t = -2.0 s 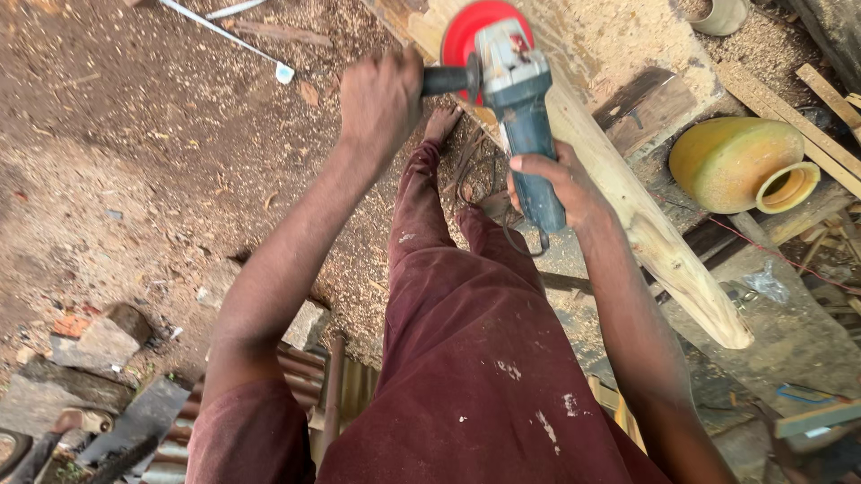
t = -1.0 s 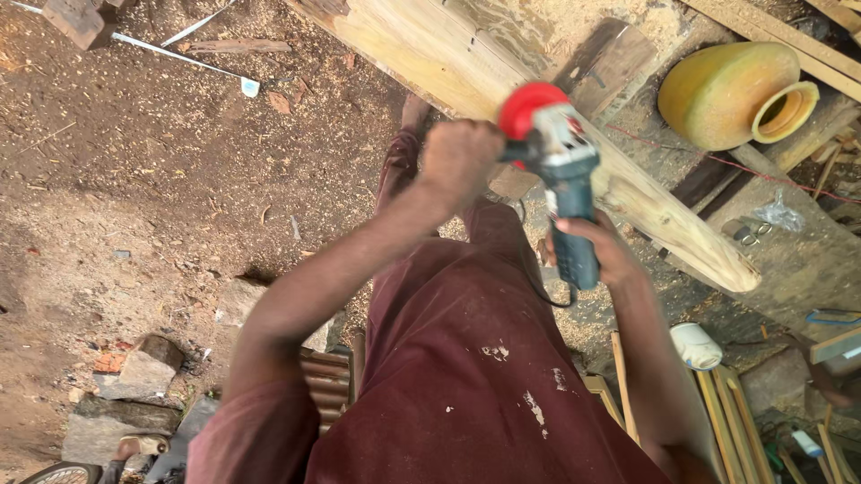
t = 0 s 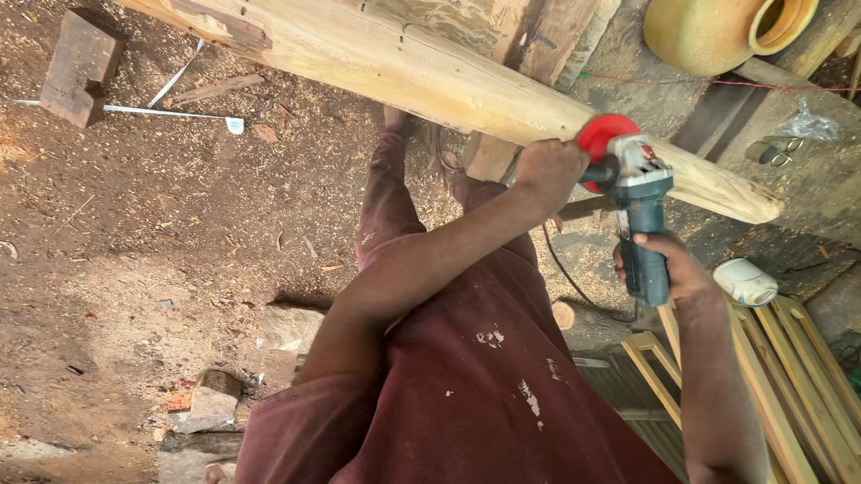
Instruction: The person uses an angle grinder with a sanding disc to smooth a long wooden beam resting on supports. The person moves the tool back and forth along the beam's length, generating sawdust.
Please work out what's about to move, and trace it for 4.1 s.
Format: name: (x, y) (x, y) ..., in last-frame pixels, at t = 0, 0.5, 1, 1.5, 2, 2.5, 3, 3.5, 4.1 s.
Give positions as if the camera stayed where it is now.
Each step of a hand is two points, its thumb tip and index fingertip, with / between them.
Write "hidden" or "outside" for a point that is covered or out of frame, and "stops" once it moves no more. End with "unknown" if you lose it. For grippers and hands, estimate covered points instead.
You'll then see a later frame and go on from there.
angle grinder with red sanding disc: (639, 199) (346, 94) (687, 222) (468, 164) (316, 136) (553, 224) (311, 109) (630, 222) (292, 93)
left hand: (556, 174)/(562, 168) (207, 69)/(204, 48) (605, 168)/(607, 161) (382, 158)/(377, 158) (235, 143)/(236, 154) (474, 202)/(474, 204) (230, 118)/(208, 128) (549, 198)/(554, 198) unknown
right hand: (635, 238)/(621, 231) (355, 120)/(351, 136) (693, 249)/(672, 253) (473, 220)/(473, 212) (323, 210)/(335, 198) (540, 265)/(541, 255) (328, 183)/(343, 178) (613, 261)/(607, 251) (317, 137)/(335, 150)

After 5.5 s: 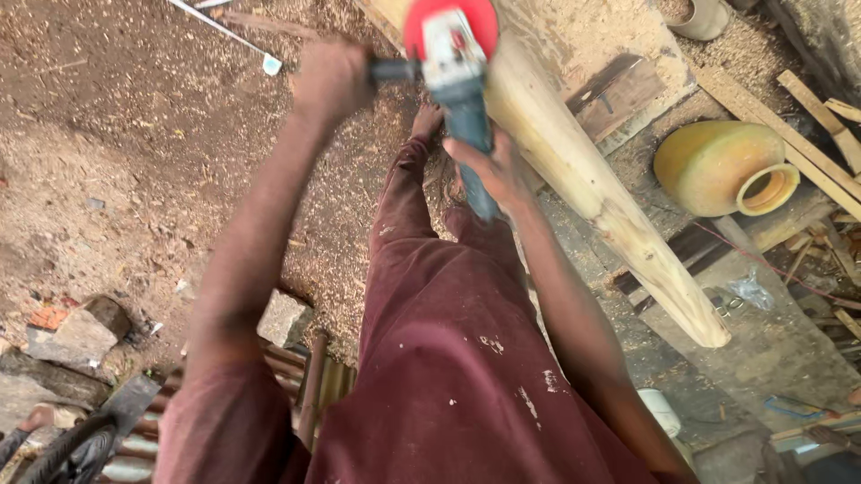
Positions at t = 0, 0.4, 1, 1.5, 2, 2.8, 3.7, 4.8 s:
angle grinder with red sanding disc: (459, 94) (430, 81) (636, 288) (504, 114) (675, 341) (569, 210) (554, 151) (655, 349)
left hand: (361, 66)/(363, 68) (335, 56)/(337, 58) (572, 246)/(574, 245) (407, 68)/(403, 62) (632, 290)/(632, 290) (488, 151)/(481, 144) (465, 90)/(465, 81) (617, 296)/(620, 295)
right hand: (450, 146)/(458, 133) (424, 134)/(438, 119) (608, 308)/(607, 301) (533, 177)/(517, 166) (656, 364)/(644, 356) (605, 267)/(575, 249) (568, 200)/(544, 201) (635, 373)/(622, 361)

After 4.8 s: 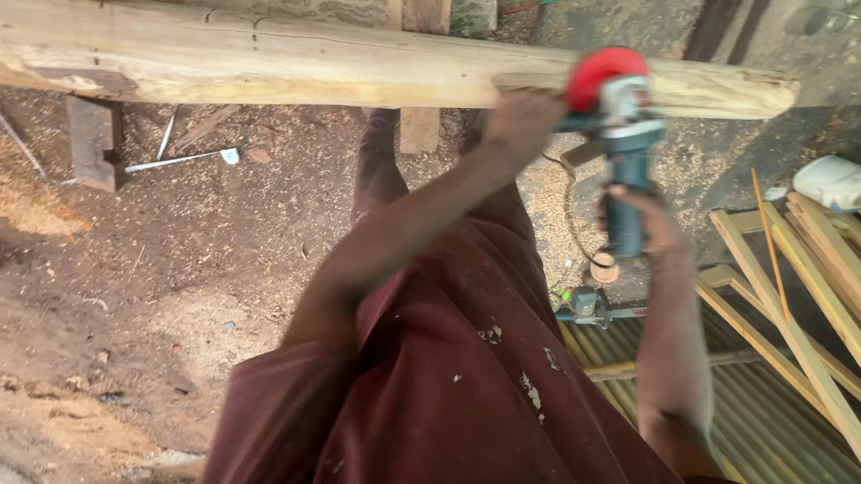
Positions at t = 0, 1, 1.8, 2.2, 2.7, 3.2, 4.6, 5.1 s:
angle grinder with red sanding disc: (627, 145) (717, 158) (483, 124) (758, 150) (514, 115) (570, 100) (808, 135) (457, 98)
left hand: (544, 123)/(547, 119) (638, 132)/(633, 119) (411, 134)/(402, 136) (682, 125)/(673, 120) (424, 113)/(427, 119) (471, 90)/(473, 71) (677, 97)/(681, 84) (373, 88)/(355, 87)
right hand: (608, 193)/(604, 184) (696, 194)/(684, 185) (528, 174)/(518, 143) (747, 188)/(732, 181) (548, 160)/(532, 144) (610, 141)/(590, 126) (827, 160)/(787, 165) (508, 137)/(495, 133)

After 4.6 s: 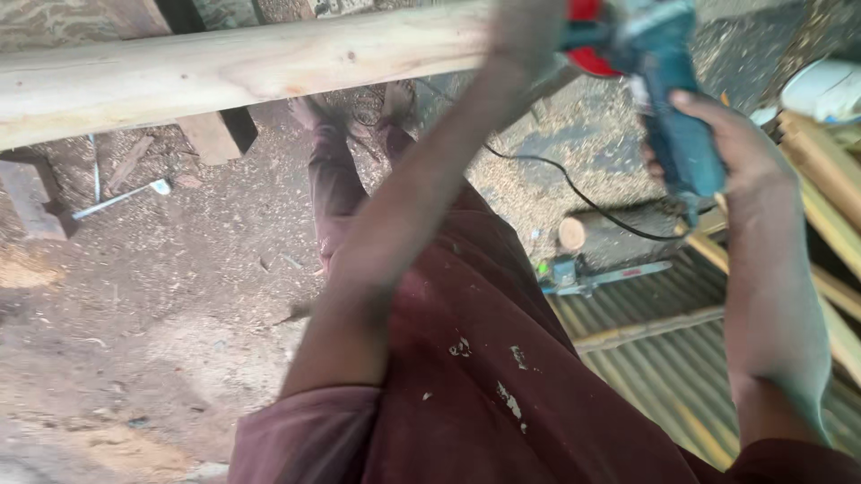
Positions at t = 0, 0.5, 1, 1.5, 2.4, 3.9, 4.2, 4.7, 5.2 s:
angle grinder with red sanding disc: (662, 67) (247, 128) (549, 55) (492, 43) (647, 35) (283, 101) (496, 65) (519, 52) (339, 96)
left hand: (523, 54)/(522, 39) (167, 140)/(149, 143) (434, 57)/(425, 42) (385, 54)/(378, 53) (547, 20)/(543, 21) (220, 123)/(212, 127) (392, 84)/(380, 90) (414, 69)/(407, 50) (251, 120)/(237, 115)
right hand: (667, 100)/(643, 110) (275, 167)/(293, 157) (579, 61)/(553, 76) (518, 87)/(502, 86) (649, 91)/(634, 84) (317, 159)/(327, 118) (513, 113)/(502, 101) (532, 100)/(520, 109) (370, 136)/(367, 136)

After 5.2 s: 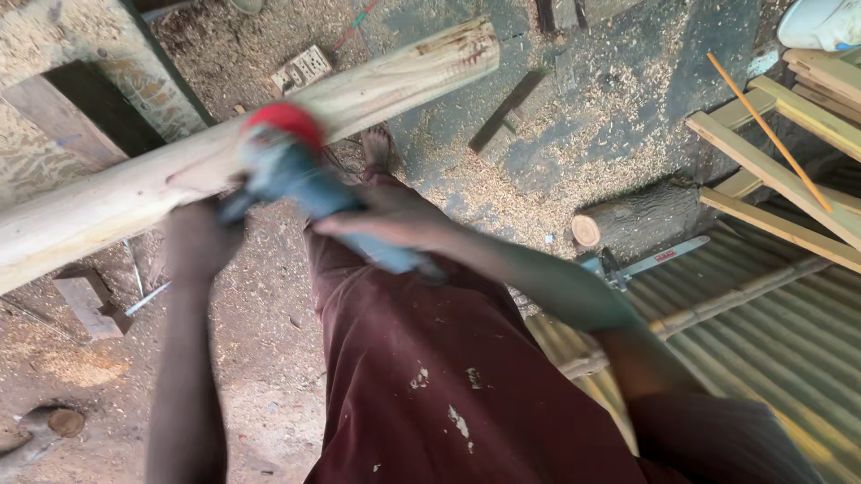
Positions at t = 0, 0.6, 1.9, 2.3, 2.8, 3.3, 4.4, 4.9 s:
angle grinder with red sanding disc: (309, 186) (505, 117) (484, 173) (528, 130) (652, 146) (636, 167) (93, 285) (59, 289)
long pale wooden beam: (168, 177) (168, 177) (168, 177) (168, 177) (168, 177) (138, 191) outside outside
left hand: (241, 215)/(229, 213) (408, 136)/(403, 133) (399, 187)/(399, 188) (438, 140)/(427, 142) (319, 170)/(315, 169) (91, 212)/(117, 184) (118, 344)/(57, 339) (93, 309)/(96, 316)
right hand: (330, 229)/(335, 221) (521, 177)/(518, 157) (502, 232)/(497, 197) (525, 193)/(527, 165) (613, 206)/(613, 190) (613, 230)/(606, 212) (144, 314)/(152, 290) (81, 333)/(91, 307)

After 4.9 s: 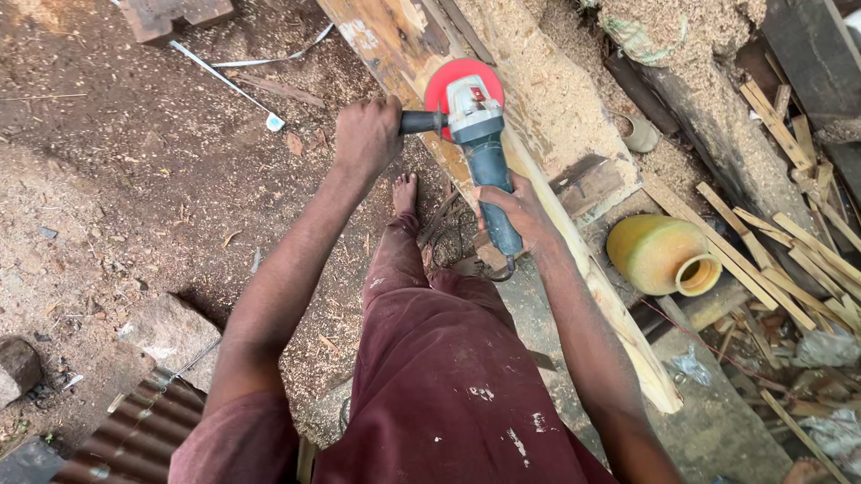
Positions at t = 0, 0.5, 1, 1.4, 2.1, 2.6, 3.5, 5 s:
angle grinder with red sanding disc: (479, 145) (488, 155) (487, 134) (474, 147) (559, 232) (558, 202) (520, 150) (625, 337)
left hand: (396, 121)/(386, 122) (404, 122)/(394, 126) (411, 97)/(394, 106) (396, 116)/(386, 126) (498, 194)/(494, 194) (480, 164)/(481, 158) (441, 98)/(444, 96) (556, 290)/(555, 291)
right hand: (480, 196)/(482, 187) (484, 200)/(484, 196) (486, 179)/(481, 182) (467, 193)/(469, 190) (546, 266)/(540, 264) (559, 237)/(549, 243) (551, 161)/(522, 176) (623, 373)/(611, 359)

